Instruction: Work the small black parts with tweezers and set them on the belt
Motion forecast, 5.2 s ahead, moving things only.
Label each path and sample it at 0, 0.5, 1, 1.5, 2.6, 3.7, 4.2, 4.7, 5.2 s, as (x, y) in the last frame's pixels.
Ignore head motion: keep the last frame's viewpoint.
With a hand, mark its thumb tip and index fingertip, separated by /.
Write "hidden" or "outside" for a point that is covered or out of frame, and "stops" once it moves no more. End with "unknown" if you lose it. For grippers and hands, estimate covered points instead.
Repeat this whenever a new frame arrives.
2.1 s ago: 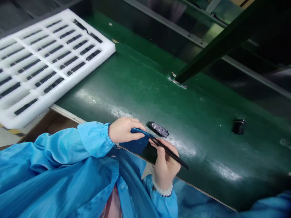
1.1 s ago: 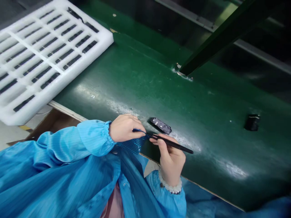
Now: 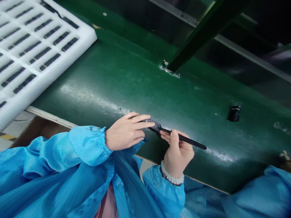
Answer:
black tweezers: (183, 138) (182, 137) (183, 139) (186, 143) (166, 127) (165, 150) (153, 140) (149, 139) (155, 136)
blue sticker sheet: (135, 147) (136, 147) (136, 146) (136, 147) (132, 133) (110, 140) (118, 138) (116, 141) (116, 147)
small black flat part: (152, 124) (152, 124) (152, 124) (152, 124) (143, 118) (153, 111) stops
left hand: (144, 137)/(141, 138) (145, 137)/(141, 138) (145, 137)/(141, 138) (145, 137)/(142, 138) (138, 127)/(140, 127) (117, 133)/(119, 134) (123, 130)/(125, 129) (122, 130)/(125, 133) (123, 134)/(122, 135)
right hand: (173, 131)/(171, 131) (173, 130)/(171, 130) (172, 131)/(170, 130) (177, 138)/(180, 128) (151, 124)/(161, 123) (160, 146)/(152, 139) (138, 136)/(139, 131) (134, 136)/(134, 133) (140, 132)/(142, 128)

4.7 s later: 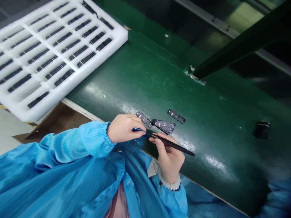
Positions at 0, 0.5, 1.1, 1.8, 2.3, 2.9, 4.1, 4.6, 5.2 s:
black tweezers: (173, 144) (178, 142) (172, 141) (172, 143) (160, 148) (161, 154) (184, 152) stops
blue sticker sheet: (136, 140) (137, 146) (135, 151) (135, 151) (134, 152) (128, 156) (145, 145) (144, 146) (143, 147)
small black flat part: (144, 119) (146, 122) (142, 126) (142, 126) (142, 126) (148, 135) (182, 115) stops
left hand: (144, 131)/(145, 133) (144, 135)/(142, 135) (142, 139)/(139, 141) (142, 139)/(139, 141) (141, 140)/(139, 141) (132, 149)/(135, 151) (153, 136)/(156, 134) (154, 137)/(154, 137) (154, 137)/(153, 138)
right hand: (156, 139)/(156, 135) (162, 135)/(163, 132) (157, 135)/(158, 132) (156, 136)/(157, 133) (154, 142)/(154, 135) (155, 145)/(154, 140) (171, 145)/(171, 140) (168, 146)/(168, 142) (167, 146)/(167, 142)

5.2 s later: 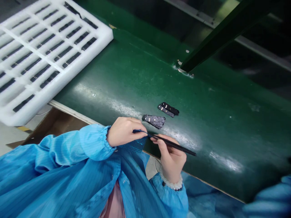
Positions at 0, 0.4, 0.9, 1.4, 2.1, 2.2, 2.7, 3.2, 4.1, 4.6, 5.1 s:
black tweezers: (173, 144) (172, 144) (174, 145) (173, 145) (171, 145) (172, 145) (184, 144) (187, 134) (184, 136) (179, 138) (180, 139)
blue sticker sheet: (135, 144) (135, 144) (135, 144) (135, 144) (135, 144) (135, 144) (137, 145) (141, 144) stops
left hand: (146, 133)/(145, 134) (146, 133)/(145, 134) (145, 133)/(145, 135) (145, 133)/(145, 135) (145, 133)/(145, 134) (145, 132)/(145, 135) (148, 134)/(146, 135) (150, 133)/(151, 132) stops
right hand: (158, 140)/(158, 136) (157, 140)/(157, 136) (158, 140)/(158, 137) (157, 140)/(157, 136) (157, 140)/(157, 137) (157, 140)/(157, 136) (168, 136)/(168, 134) (170, 127)/(171, 125) (167, 128)/(169, 124) (165, 128)/(166, 125) (166, 130)/(167, 126)

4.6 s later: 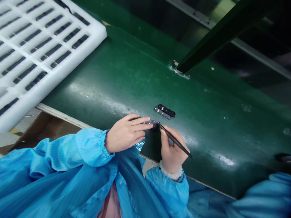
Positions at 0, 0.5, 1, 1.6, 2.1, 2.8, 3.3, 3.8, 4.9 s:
black tweezers: (176, 141) (176, 142) (174, 142) (174, 143) (174, 143) (180, 138) (204, 145) (170, 148) (173, 144)
blue sticker sheet: (137, 147) (137, 146) (136, 146) (136, 146) (136, 145) (133, 141) (131, 146) stops
small black flat part: (151, 124) (151, 123) (151, 123) (151, 123) (151, 124) (162, 121) (166, 110) stops
left hand: (147, 136)/(146, 136) (147, 135)/(147, 134) (146, 136)/(145, 136) (147, 135)/(146, 135) (146, 135)/(143, 137) (144, 129)/(141, 129) (141, 137)/(139, 138) (140, 134)/(140, 134) (141, 135)/(141, 137)
right hand: (161, 131)/(163, 128) (162, 133)/(163, 129) (161, 132)/(162, 128) (161, 132)/(161, 129) (160, 133)/(161, 130) (166, 128)/(172, 125) (189, 134)/(187, 126) (155, 143)/(156, 137) (158, 139)/(158, 136)

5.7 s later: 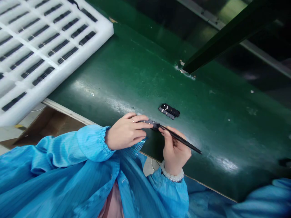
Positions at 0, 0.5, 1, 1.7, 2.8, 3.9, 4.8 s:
black tweezers: (180, 139) (179, 139) (180, 140) (177, 142) (165, 130) (181, 151) (171, 149)
small black flat part: (151, 124) (151, 124) (151, 124) (151, 123) (148, 121) (172, 109) (172, 109)
left hand: (147, 136)/(143, 137) (147, 135)/(143, 137) (147, 136)/(143, 137) (147, 135)/(143, 137) (145, 130)/(144, 131) (147, 134)/(147, 134) (146, 132)/(145, 133)
right hand: (164, 133)/(166, 128) (163, 132)/(164, 128) (163, 133)/(165, 128) (162, 134)/(164, 129) (155, 128)/(155, 125) (165, 142)/(164, 141) (156, 142)/(158, 136)

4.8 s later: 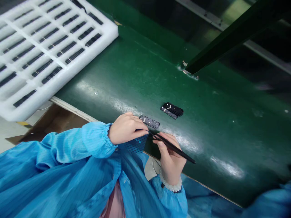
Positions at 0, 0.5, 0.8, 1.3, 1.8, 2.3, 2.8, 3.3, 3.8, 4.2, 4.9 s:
black tweezers: (173, 148) (174, 144) (173, 144) (174, 145) (173, 145) (178, 144) (183, 134) (181, 133) (181, 136) (181, 141) (173, 131)
blue sticker sheet: (138, 142) (136, 142) (136, 143) (136, 146) (135, 146) (135, 146) (136, 148) (135, 148) (135, 148) (135, 148) (133, 140)
left hand: (148, 131)/(147, 132) (148, 133)/(146, 134) (148, 133)/(146, 134) (149, 133)/(145, 134) (149, 134)/(145, 135) (149, 134)/(145, 134) (150, 136)/(145, 136) (150, 136)/(145, 136) (149, 136)/(145, 136) (149, 136)/(144, 136) (146, 128)/(143, 127)
right hand: (158, 141)/(160, 135) (158, 139)/(158, 135) (157, 140)/(158, 135) (157, 141)/(158, 137) (156, 140)/(157, 136) (162, 138)/(163, 135) (167, 127)/(168, 126) (166, 126)/(167, 125) (165, 129)/(166, 126) (163, 133)/(166, 128) (160, 128)/(159, 126)

